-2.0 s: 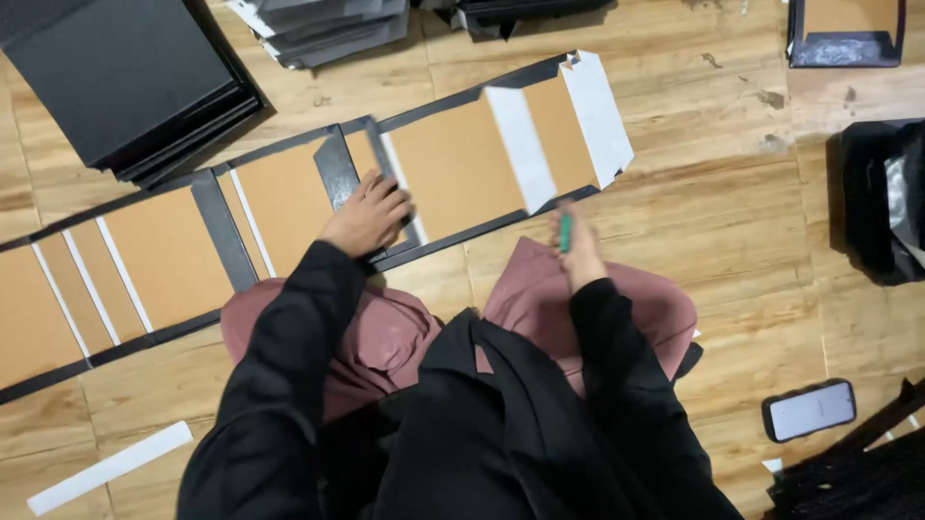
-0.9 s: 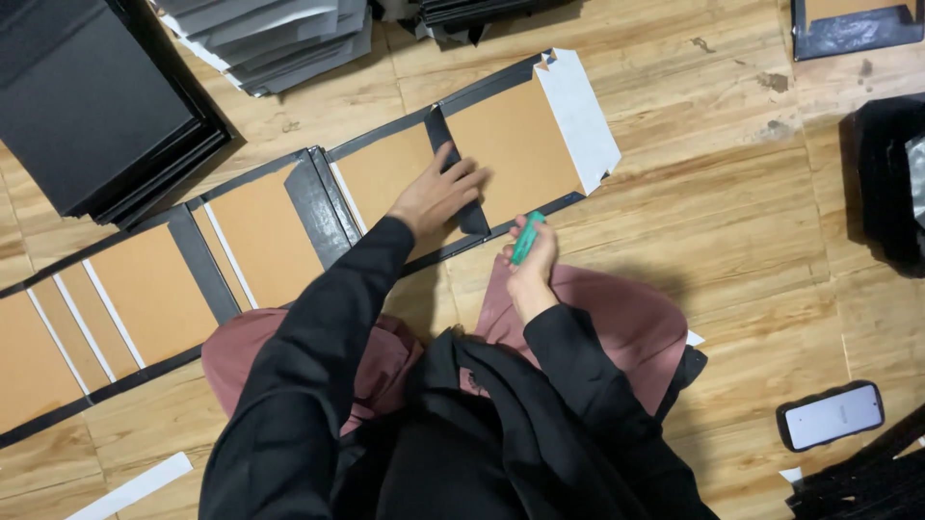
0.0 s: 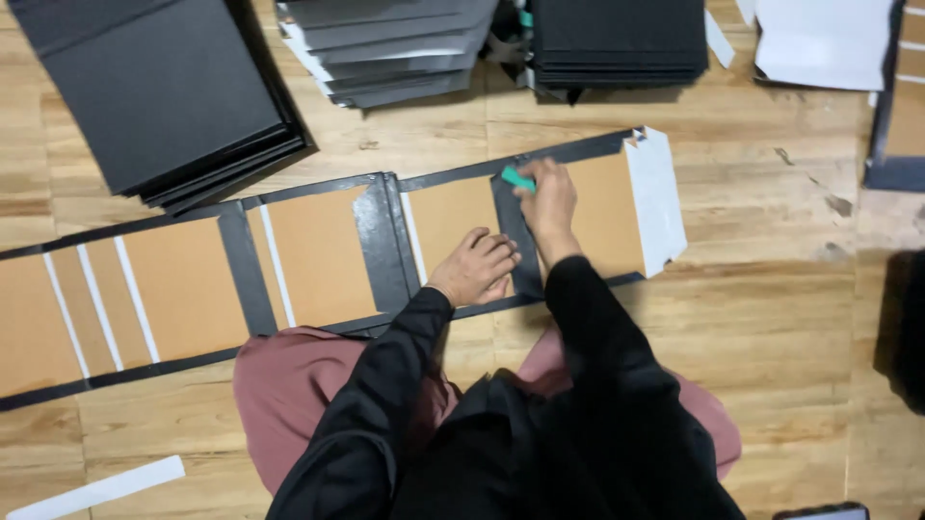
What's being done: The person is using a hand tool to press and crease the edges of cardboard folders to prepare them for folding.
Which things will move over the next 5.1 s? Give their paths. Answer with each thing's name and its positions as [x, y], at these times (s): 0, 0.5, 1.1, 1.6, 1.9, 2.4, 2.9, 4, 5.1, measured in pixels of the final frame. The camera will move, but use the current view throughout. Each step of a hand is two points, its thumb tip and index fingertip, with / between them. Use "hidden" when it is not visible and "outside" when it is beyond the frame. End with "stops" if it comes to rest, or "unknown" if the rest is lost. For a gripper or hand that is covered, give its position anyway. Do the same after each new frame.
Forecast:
green hand tool: [517, 179] [528, 293] [505, 179] [536, 313] [613, 303] [625, 287] [602, 277] [563, 279] [545, 179]
black-edged cardboard folder: [445, 224] [445, 224] [445, 224] [445, 224] [445, 224] [443, 225] [409, 235] [356, 271] [356, 271]
black-edged cardboard folder: [600, 214] [600, 214] [600, 214] [600, 214] [600, 214] [583, 213] [534, 216] [472, 219] [470, 215]
left hand: [511, 279]/[515, 261] [506, 271]/[501, 262] [491, 271]/[509, 239] [499, 263]/[541, 243] [521, 276]/[525, 276] [532, 277]/[538, 273] [494, 285]/[501, 283] [566, 260]/[597, 255] [527, 286]/[549, 249]
right hand: [517, 192]/[523, 176] [524, 299]/[532, 284] [503, 190]/[511, 173] [530, 322]/[537, 310] [626, 295]/[616, 285] [612, 272]/[624, 277] [579, 280]/[618, 274] [546, 288]/[568, 263] [539, 191]/[551, 175]

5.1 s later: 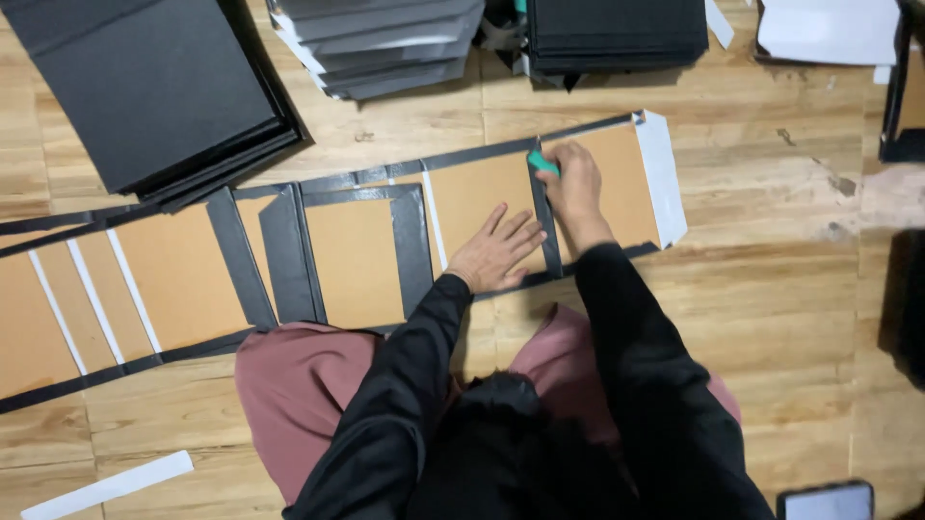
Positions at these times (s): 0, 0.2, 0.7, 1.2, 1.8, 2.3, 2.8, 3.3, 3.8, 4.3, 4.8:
green hand tool: [542, 163] [558, 238] [580, 256] [540, 144] [570, 286] [568, 243] [480, 276] [617, 291] [596, 266] [589, 272] [585, 196]
black-edged cardboard folder: [462, 205] [462, 205] [462, 205] [462, 205] [462, 205] [478, 208] [445, 242] [439, 232] stops
black-edged cardboard folder: [619, 181] [619, 181] [619, 181] [619, 181] [619, 181] [619, 181] [619, 181] [504, 199] [513, 187] [496, 199] [496, 199]
left hand: [526, 272]/[547, 234] [530, 270]/[546, 236] [528, 273]/[542, 238] [520, 270]/[538, 233] [388, 285]/[366, 248] [181, 362]/[138, 355] [154, 351]/[95, 360] [543, 278]/[566, 238] [599, 229]/[610, 220] [559, 268]/[587, 227] [548, 260]/[573, 223]
right hand: [536, 176]/[547, 159] [547, 245]/[562, 234] [568, 260]/[583, 250] [535, 160]/[548, 144] [568, 293]/[577, 279] [542, 246]/[564, 241] [467, 288]/[479, 289] [586, 288]/[602, 288] [575, 268]/[595, 253] [605, 261]/[589, 246] [573, 200]/[585, 186]

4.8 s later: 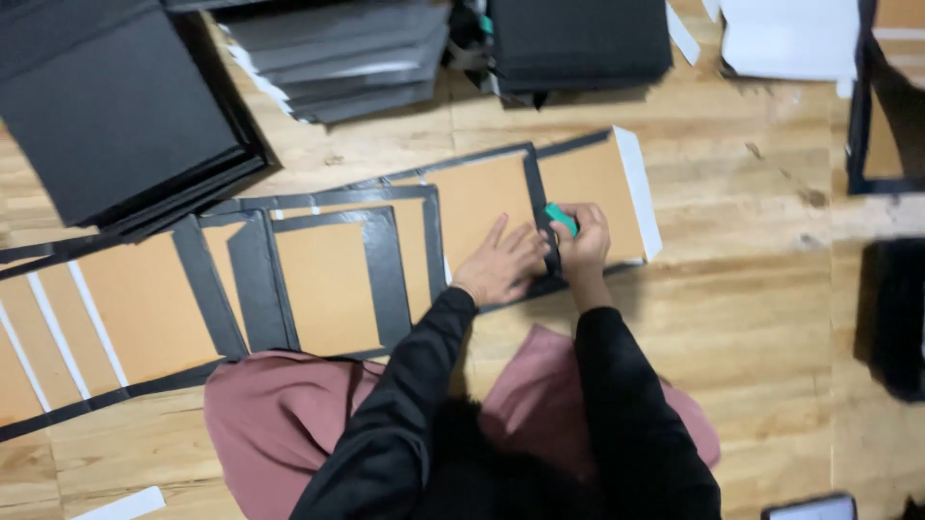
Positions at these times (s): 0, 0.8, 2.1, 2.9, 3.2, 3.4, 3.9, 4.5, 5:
green hand tool: [561, 220] [558, 297] [667, 271] [607, 259] [613, 275] [611, 274] [647, 259] [569, 163] [588, 292]
black-edged cardboard folder: [596, 185] [596, 185] [505, 219] [501, 227] [500, 224] [503, 224] [508, 232] stops
left hand: [526, 284]/[549, 247] [528, 278]/[530, 251] [526, 315]/[536, 276] [515, 285]/[536, 265] [585, 255]/[617, 244] [594, 251]/[599, 250] [556, 286]/[584, 255] [559, 279]/[572, 258] [557, 284]/[570, 262]
right hand: [549, 223]/[560, 210] [553, 303]/[560, 292] [644, 272]/[655, 269] [580, 263]/[603, 262] [586, 279]/[594, 280] [590, 289]/[594, 279] [641, 266]/[636, 256] [562, 174]/[575, 159] [580, 300]/[597, 288]

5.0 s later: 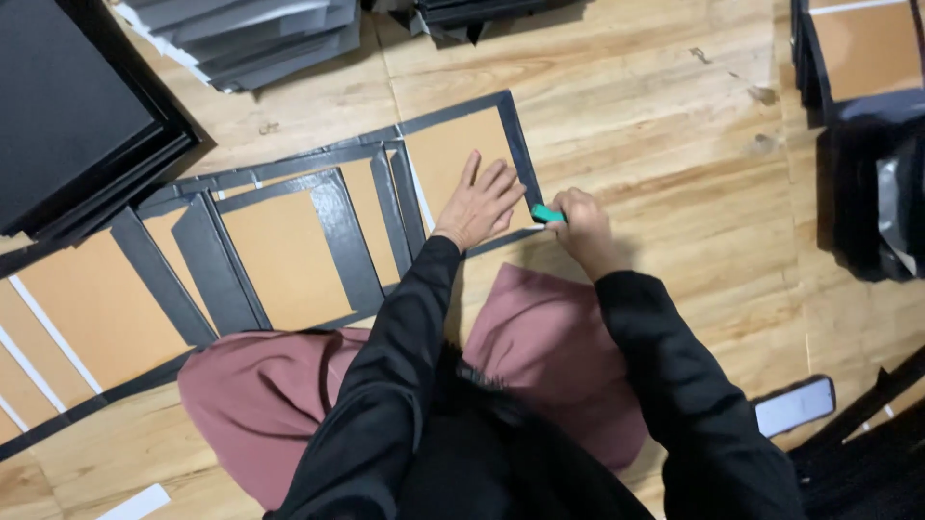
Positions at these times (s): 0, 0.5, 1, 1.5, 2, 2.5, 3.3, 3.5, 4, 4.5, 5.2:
green hand tool: [546, 215] [548, 207] [504, 95] [576, 267] [580, 275] [580, 275] [580, 275] [580, 275] [580, 275] [580, 275] [604, 256]
black-edged cardboard folder: [26, 361] [26, 361] [26, 361] [26, 361] [25, 353] [86, 322] [179, 288] stops
black-edged cardboard folder: [406, 195] [406, 195] [406, 195] [406, 195] [396, 212] [371, 214] [407, 205] [387, 161] [434, 162] [447, 174] [447, 174]
left hand: [514, 213]/[522, 187] [483, 252]/[485, 205] [483, 249]/[486, 201] [444, 254]/[427, 208] outside [57, 378]/outside [330, 304]/[283, 254] [422, 287]/[419, 231] [466, 265]/[481, 219] [485, 257]/[493, 218] [490, 261]/[493, 218]
right hand: [540, 226]/[555, 211] [547, 220]/[556, 205] [503, 109]/[510, 88] [580, 284]/[578, 254] [419, 225]/[439, 222] [373, 265]/[414, 237] [421, 231]/[432, 229] [432, 194]/[446, 191] [520, 176]/[534, 171] [668, 245]/[673, 242] [620, 255]/[622, 253]

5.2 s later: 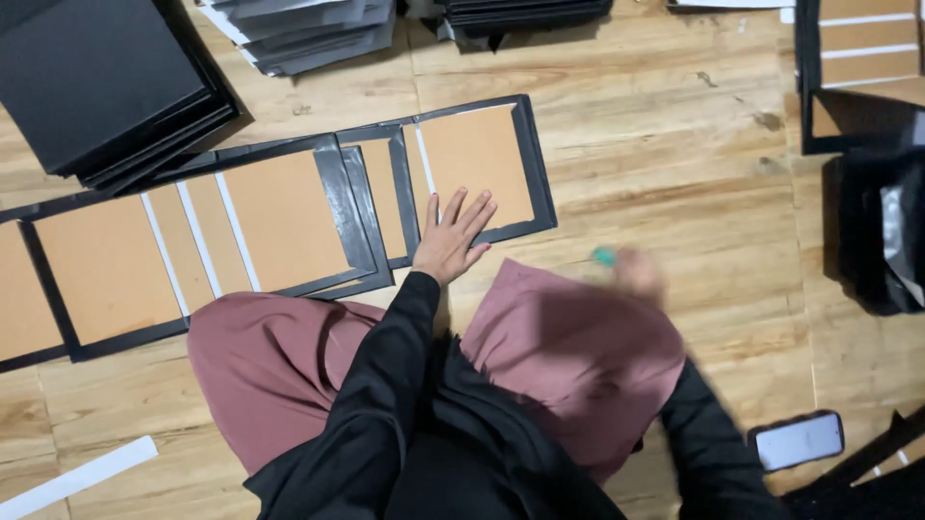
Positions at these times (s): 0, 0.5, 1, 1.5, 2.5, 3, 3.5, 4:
green hand tool: [603, 257] [520, 123] [549, 226] [493, 248] [421, 265] [431, 231] [537, 221] [536, 207]
black-edged cardboard folder: [384, 198] [384, 198] [384, 198] [384, 198] [352, 209] [325, 215] [352, 241] [364, 228]
left hand: [490, 246]/[496, 203] [489, 244]/[492, 205] [488, 246]/[490, 203] [397, 278]/[370, 216] [364, 286]/[371, 246] [353, 272]/[366, 244] [361, 263]/[374, 235] [494, 249]/[497, 196]
right hand: [618, 256]/[621, 256] [520, 134]/[523, 116] [549, 234]/[553, 218] [489, 246]/[489, 226] [403, 265]/[424, 262] [398, 248]/[417, 237] [520, 235]/[536, 220] [514, 217]/[540, 200]

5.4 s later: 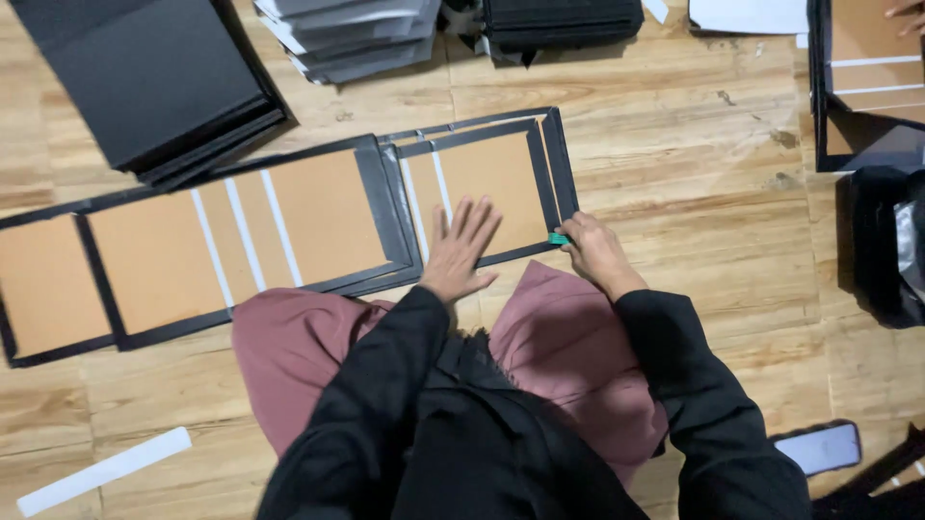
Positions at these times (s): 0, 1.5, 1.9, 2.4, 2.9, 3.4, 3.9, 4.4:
green hand tool: [558, 238] [544, 209] [558, 209] [583, 200] [513, 127] [534, 190] [583, 250] hidden
left hand: [499, 276]/[500, 212] [422, 283]/[405, 232] [492, 256]/[488, 204] [506, 241]/[492, 191] [505, 234]/[491, 185] [504, 234]/[490, 184] [440, 276]/[423, 210] [337, 308]/[341, 235]
right hand: [560, 248]/[561, 235] [522, 213]/[530, 210] [538, 211]/[544, 208] [590, 184]/[578, 178] [515, 137]/[512, 121] [534, 199]/[533, 185] [574, 248]/[583, 218] [385, 259]/[389, 249]

